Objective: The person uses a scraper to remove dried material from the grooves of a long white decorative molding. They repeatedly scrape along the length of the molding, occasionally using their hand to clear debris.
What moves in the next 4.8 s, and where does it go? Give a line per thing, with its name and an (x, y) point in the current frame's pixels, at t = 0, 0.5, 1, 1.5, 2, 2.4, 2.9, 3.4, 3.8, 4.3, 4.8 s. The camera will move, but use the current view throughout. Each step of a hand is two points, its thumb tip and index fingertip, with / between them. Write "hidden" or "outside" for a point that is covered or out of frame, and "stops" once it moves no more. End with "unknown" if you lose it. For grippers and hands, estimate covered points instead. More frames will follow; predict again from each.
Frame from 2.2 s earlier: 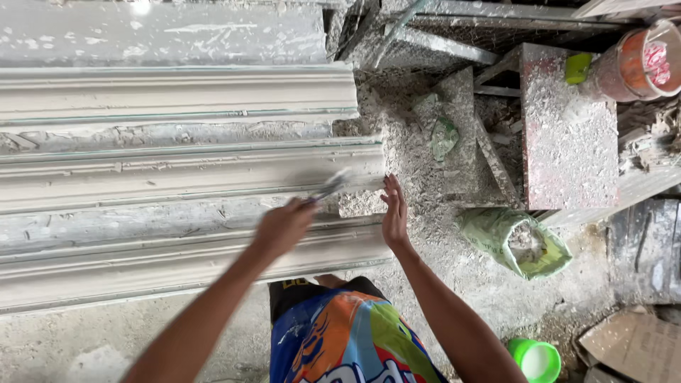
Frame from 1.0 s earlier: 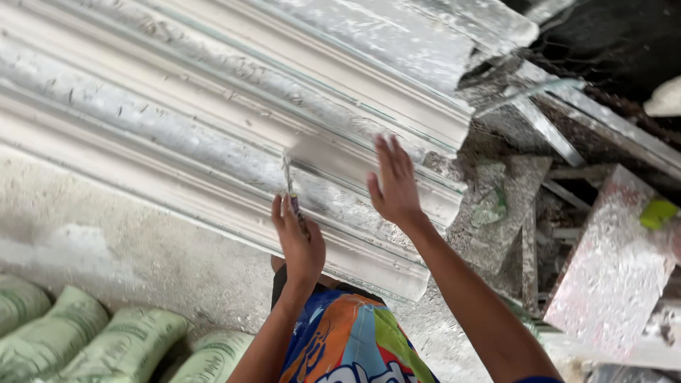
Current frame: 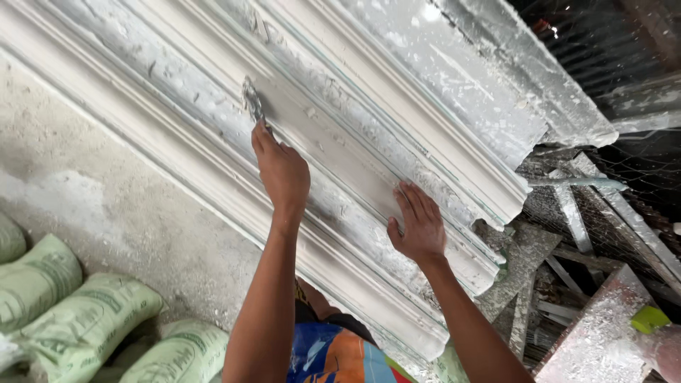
metal scraper with purple handle: (259, 115) outside outside outside outside outside outside outside outside outside outside
left hand: (280, 145)/(258, 121) (135, 38)/(116, 4) outside outside outside outside outside outside outside outside outside
right hand: (391, 216)/(393, 189) (395, 222)/(403, 193) (160, 32)/(159, 3) (163, 30)/(161, 2) outside outside outside outside outside outside outside

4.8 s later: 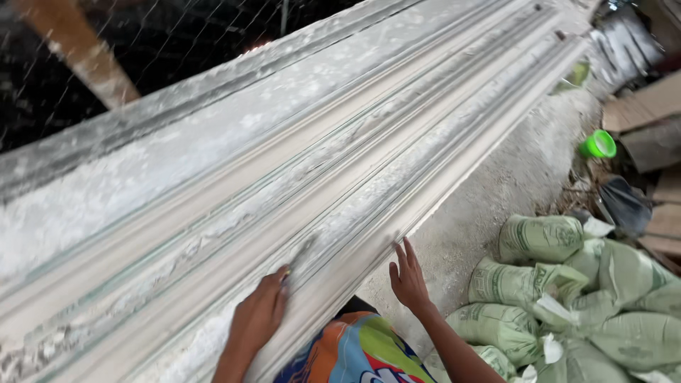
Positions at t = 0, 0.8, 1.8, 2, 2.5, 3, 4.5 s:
metal scraper with purple handle: (294, 263) (248, 300) outside outside outside outside outside
left hand: (283, 292)/(285, 267) (255, 321)/(242, 305) outside outside outside outside outside
right hand: (392, 264)/(393, 244) (342, 256)/(341, 235) (80, 337)/(79, 330) outside/(13, 349) outside outside outside

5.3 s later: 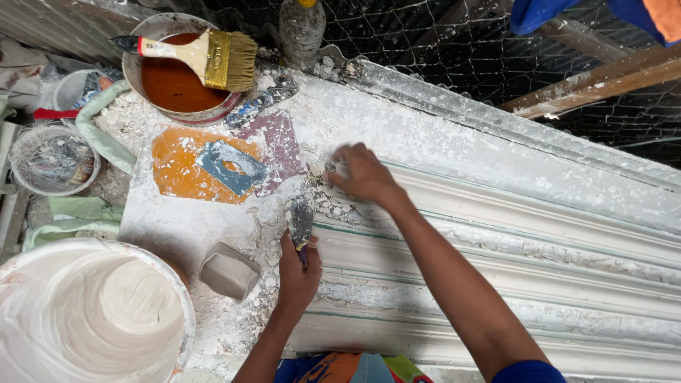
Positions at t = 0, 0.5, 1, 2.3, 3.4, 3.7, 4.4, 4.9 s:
metal scraper with purple handle: (301, 232) (300, 230) (313, 213) (333, 203) (328, 194) (322, 200) (337, 189) (322, 200)
left hand: (314, 246)/(292, 229) (307, 243)/(292, 226) (316, 236)/(309, 215) (332, 220)/(330, 206) (333, 209)/(329, 194) (326, 218)/(325, 197) (348, 205)/(342, 192) (320, 220)/(322, 199)
right hand: (319, 175)/(334, 159) (323, 195)/(331, 181) (335, 160)/(336, 183) (348, 156)/(353, 164) (345, 159)/(353, 165) (343, 167)/(355, 167) (345, 160)/(352, 162) (345, 162)/(354, 164)

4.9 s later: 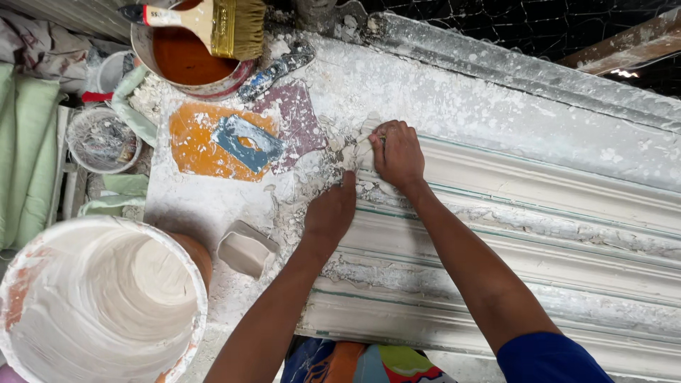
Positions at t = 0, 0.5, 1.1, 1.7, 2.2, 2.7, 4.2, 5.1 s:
metal scraper with purple handle: (345, 179) (347, 172) (340, 175) (351, 170) (338, 163) (348, 169) (352, 165) (342, 167)
left hand: (343, 200)/(345, 177) (345, 194)/(348, 172) (343, 199)/(346, 181) (356, 194)/(358, 176) (341, 191)/(339, 173) (347, 186)/(349, 169) (359, 186)/(354, 166) (343, 187)/(347, 162)

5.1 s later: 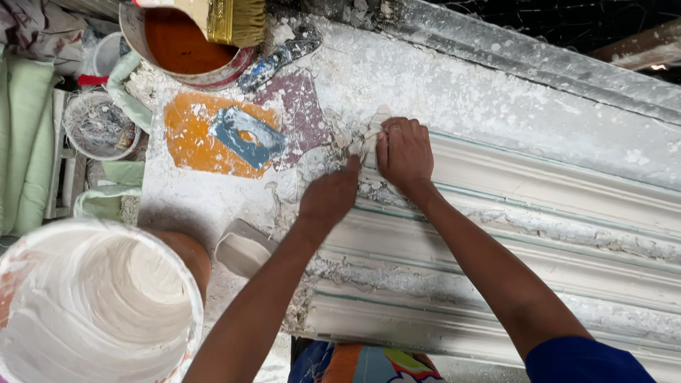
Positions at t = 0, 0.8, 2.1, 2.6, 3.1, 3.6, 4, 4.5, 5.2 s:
metal scraper with purple handle: (347, 165) (357, 162) (372, 148) (362, 155) (362, 161) (362, 162) (362, 160) (380, 141) (380, 131)
left hand: (348, 187)/(353, 160) (358, 185)/(353, 167) (368, 172)/(366, 164) (362, 169)/(354, 158) (360, 178)/(351, 162) (361, 182)/(351, 164) (357, 187)/(353, 166) (379, 160)/(369, 145) (363, 148)/(365, 127)
right hand: (379, 133)/(388, 135) (378, 137)/(385, 140) (380, 135)/(388, 135) (380, 137)/(387, 138) (385, 139)/(390, 140) (391, 147)/(392, 149) (401, 141)/(397, 141) (393, 143)/(390, 146) (393, 143)/(390, 140)

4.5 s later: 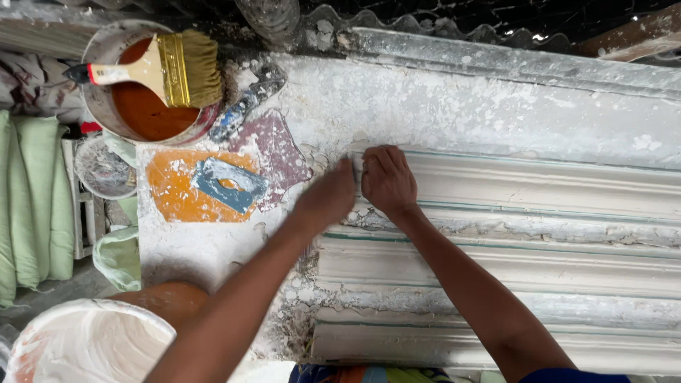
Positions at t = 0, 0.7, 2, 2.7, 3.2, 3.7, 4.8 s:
metal scraper with purple handle: (354, 165) (353, 154) (540, 186) (478, 170) (414, 165) (418, 165) (475, 182)
left hand: (355, 187)/(346, 169) (338, 175)/(339, 151) (524, 196)/(515, 177) (452, 175)/(454, 165) (389, 177)/(392, 161) (390, 175)/(393, 160) (453, 187)/(471, 172)
right hand: (370, 164)/(367, 167) (369, 165)/(366, 162) (561, 201)/(540, 178) (501, 178)/(478, 163) (437, 173)/(414, 154) (439, 175)/(417, 157) outside

